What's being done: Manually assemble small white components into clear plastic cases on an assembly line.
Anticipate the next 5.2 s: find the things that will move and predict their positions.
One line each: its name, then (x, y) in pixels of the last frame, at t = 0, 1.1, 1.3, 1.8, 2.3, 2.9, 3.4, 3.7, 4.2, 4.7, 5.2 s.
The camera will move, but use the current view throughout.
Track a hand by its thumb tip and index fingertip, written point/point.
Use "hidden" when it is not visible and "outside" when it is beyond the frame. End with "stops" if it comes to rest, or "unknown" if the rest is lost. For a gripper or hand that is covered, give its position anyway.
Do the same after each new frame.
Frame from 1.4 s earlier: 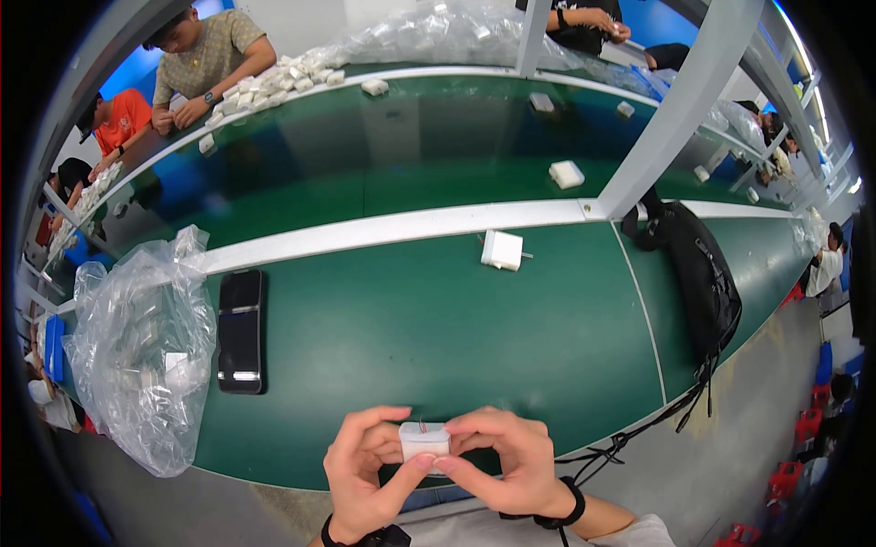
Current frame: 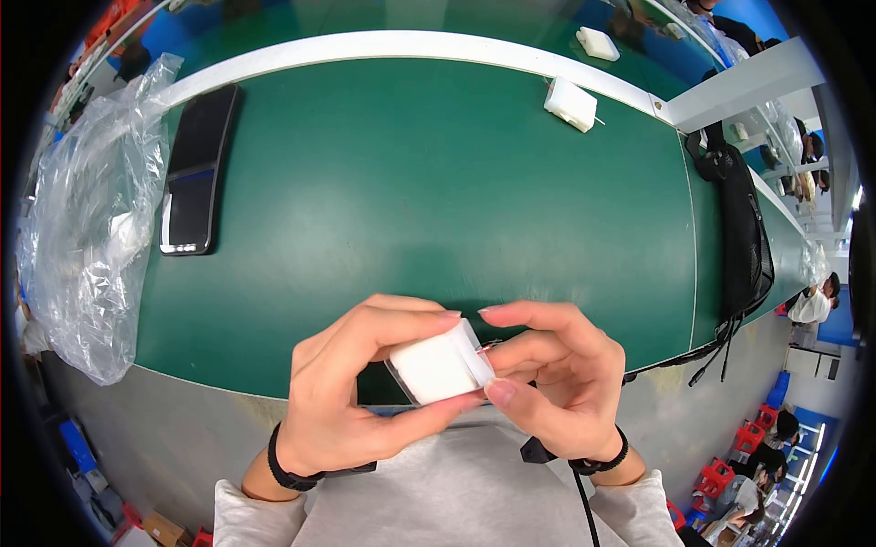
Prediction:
white component in clear case: (441, 364) (449, 402) (458, 397) (362, 417) (401, 466) (393, 435) outside outside (625, 529) outside (659, 545)
white component with wires: (597, 44) (597, 44) (597, 44) (597, 44) (494, 25) (632, 112) (632, 131) stops
left hand: (454, 391)/(444, 286) (463, 416)/(474, 349) (464, 403)/(461, 325) (326, 298)/(391, 284) (370, 310)/(385, 322) (352, 302)/(398, 298) (421, 421)/(424, 341) (467, 450)/(444, 369) (454, 396)/(477, 300) (461, 447)/(429, 375) (466, 417)/(440, 365)
right hand: (494, 385)/(492, 306) (495, 418)/(478, 349) (493, 406)/(476, 328) (567, 43)/(565, 16) (509, 45)/(496, 20) (641, 130)/(643, 105) (485, 447)/(528, 389) (503, 457)/(547, 401) (487, 454)/(526, 351) (508, 452)/(557, 380) (498, 419)/(541, 353)

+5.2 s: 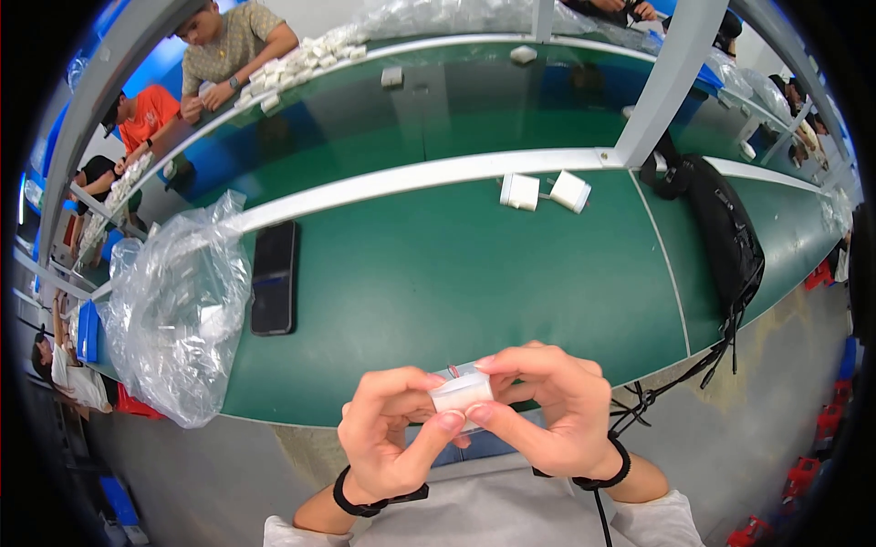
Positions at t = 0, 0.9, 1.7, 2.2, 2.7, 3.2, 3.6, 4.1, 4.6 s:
white component in clear case: (461, 392) (335, 139) stops
white component with wires: (520, 191) (520, 191) (520, 191) (520, 191) (505, 203) (481, 337) (480, 338) (507, 344) (498, 378)
clear plastic case: hidden hidden hidden hidden (263, 320) (449, 386) (455, 398) (442, 378) (456, 388)
left hand: (453, 410)/(428, 373) (299, 147)/(297, 140) (204, 297)/(192, 269) (209, 299)/(194, 282) (285, 348)/(260, 312) (463, 413)/(447, 351) (468, 435)/(462, 362) (466, 409)/(440, 342) (469, 405)/(455, 356)
right hand: (472, 408)/(483, 358) (495, 343)/(492, 327) (521, 337)/(525, 335) (541, 200)/(546, 180) (510, 216)/(518, 195) (488, 355)/(491, 325) (483, 364)/(483, 330) (499, 371)/(497, 330) (482, 407)/(486, 372)

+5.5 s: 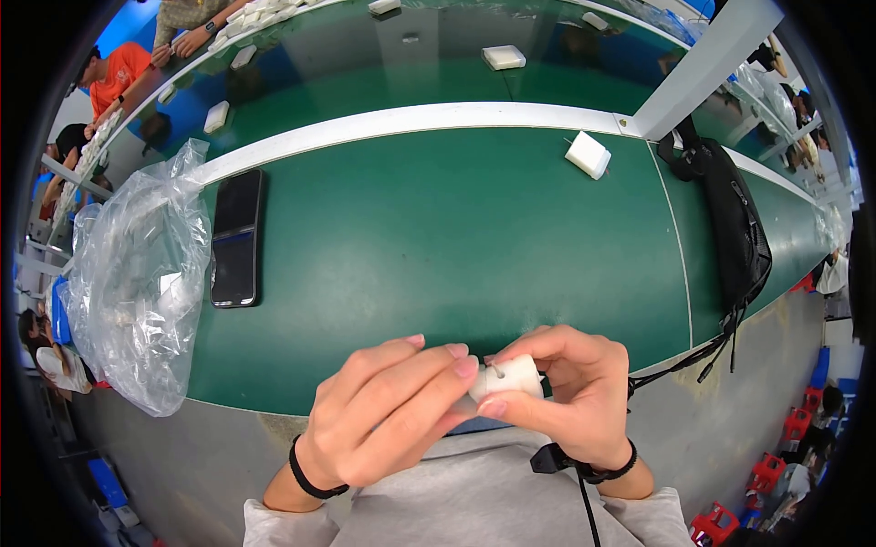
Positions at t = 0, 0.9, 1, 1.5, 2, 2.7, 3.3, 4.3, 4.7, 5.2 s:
white component with wires: (508, 382) (516, 401) (513, 403) (511, 403) (506, 410) (478, 396) (463, 406) (469, 417) (461, 420) (477, 427)
clear plastic case: (463, 397) (464, 398) (467, 402) (472, 409) (464, 413) (437, 404) (447, 411) (458, 422) (442, 421) (462, 427)
left hand: (468, 398)/(466, 362) (479, 411)/(460, 367) (478, 412)/(462, 370) (475, 409)/(479, 366) (476, 416)/(477, 375) (465, 410)/(449, 366) (472, 411)/(466, 373) (470, 416)/(458, 384) (471, 457)/(465, 376) (472, 431)/(471, 387)
right hand: (485, 404)/(492, 359) (500, 401)/(507, 384) (498, 404)/(503, 383) (502, 417)/(507, 388) (511, 404)/(507, 383) (511, 397)/(516, 346) (489, 415)/(482, 370) (489, 422)/(482, 398) (494, 434)/(482, 406) (503, 414)/(505, 390)

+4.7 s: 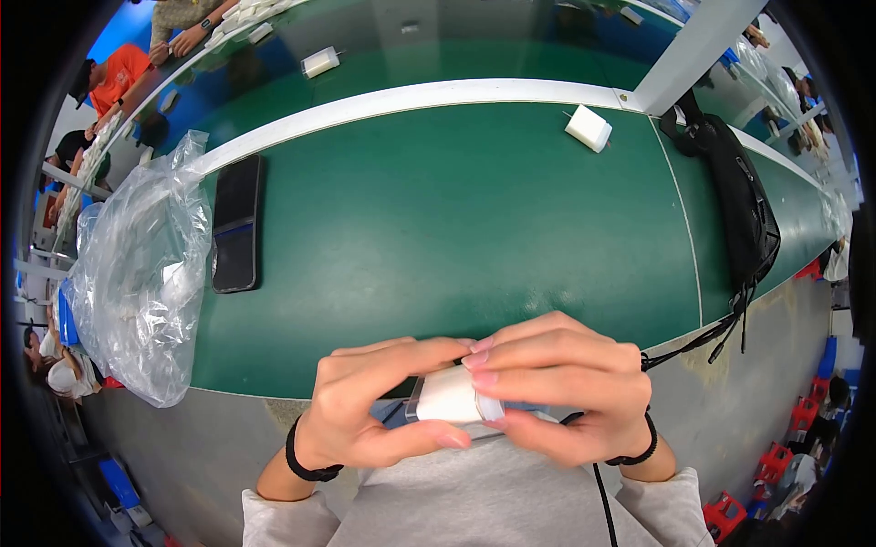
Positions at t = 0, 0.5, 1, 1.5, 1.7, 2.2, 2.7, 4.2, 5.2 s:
white component with wires: (458, 395) (477, 402) (475, 393) (482, 379) (476, 392) (468, 398) (475, 417) (479, 384) (417, 108)
clear plastic case: (441, 398) (466, 404) (464, 394) (472, 383) (464, 393) (456, 399) (466, 419) (475, 393) (417, 108)
left hand: (474, 438)/(465, 351) (474, 410)/(470, 361) (487, 407)/(472, 349) (482, 395)/(472, 343) (483, 431)/(459, 332) (481, 430)/(467, 355) (481, 429)/(479, 375) (407, 371)/(453, 274) (410, 105)/(418, 93)
right hand: (496, 412)/(481, 380) (505, 391)/(505, 363) (503, 390)/(512, 377) (502, 407)/(499, 347) (510, 396)/(499, 380) (499, 430)/(481, 348) (496, 432)/(481, 379) (489, 383)/(471, 313) (536, 297)/(536, 261)

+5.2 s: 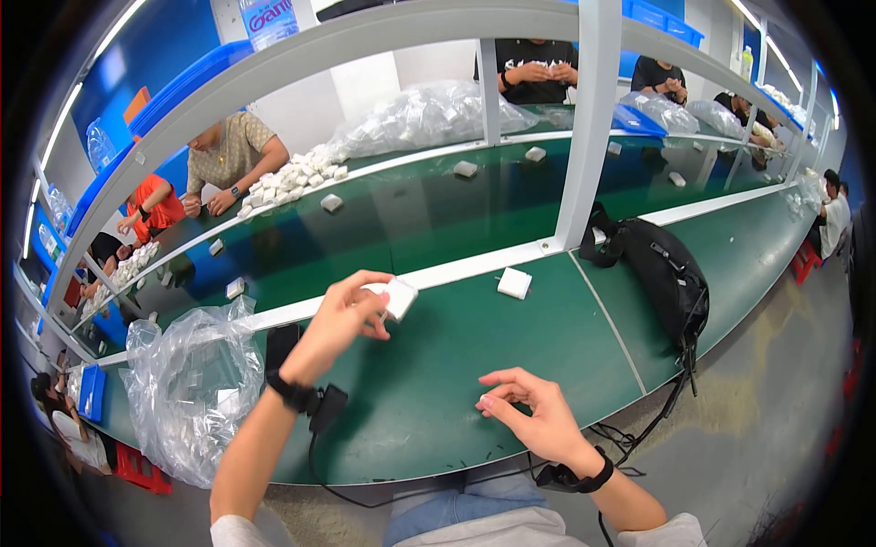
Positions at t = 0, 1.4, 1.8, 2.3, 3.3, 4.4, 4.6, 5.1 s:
white component with wires: (391, 297) (297, 280) stops
white component with wires: (515, 283) (518, 279) (517, 294) (474, 422) (482, 462) (473, 467) (470, 475) (462, 467)
clear plastic case: (391, 297) (297, 280) stops
clear plastic case: hidden hidden (204, 374) (318, 446) (447, 473) (442, 476) (441, 480) (431, 479)
left hand: (387, 295)/(393, 283) (199, 392)/(187, 372) (209, 387)/(201, 366) (333, 462)/(308, 423) (443, 478)/(437, 450) (455, 492)/(440, 451) (461, 496)/(441, 454) (445, 489)/(437, 451)
right hand: (483, 404)/(483, 383) (521, 275)/(528, 258) (510, 304)/(514, 288) (470, 445)/(459, 418) (460, 479)/(464, 457) (474, 465)/(469, 448) (475, 470)/(469, 456) (464, 464)/(466, 414)

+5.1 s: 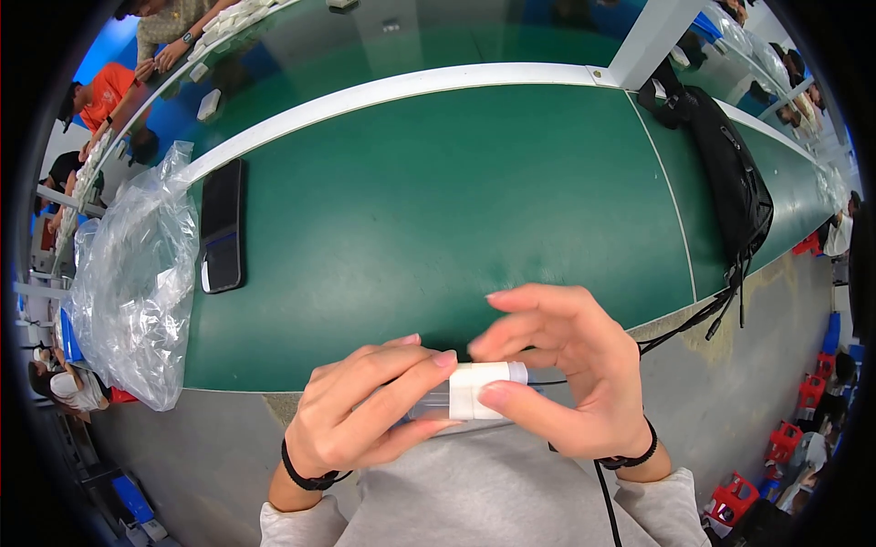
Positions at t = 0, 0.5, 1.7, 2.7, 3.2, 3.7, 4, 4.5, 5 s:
white component with wires: (486, 390) (462, 385) (475, 404) (465, 401) (465, 415) (466, 396) (471, 375) (455, 400) (463, 419)
clear plastic case: (433, 397) (448, 390) (468, 410) (450, 405) (455, 417) (454, 399) (461, 378) (445, 400) (452, 421)
left hand: (450, 407)/(445, 357) (459, 387)/(454, 348) (469, 404)/(459, 377) (483, 454)/(454, 376) (494, 435)/(462, 367) (494, 422)/(470, 351) (473, 384)/(462, 331) (473, 447)/(453, 353) (481, 444)/(469, 377)
right hand: (491, 388)/(504, 301) (491, 396)/(489, 368) (493, 413)/(489, 386) (490, 427)/(484, 380) (501, 401)/(506, 389) (508, 396)/(504, 377) (498, 384)/(492, 351) (508, 413)/(504, 350) (498, 444)/(479, 378)

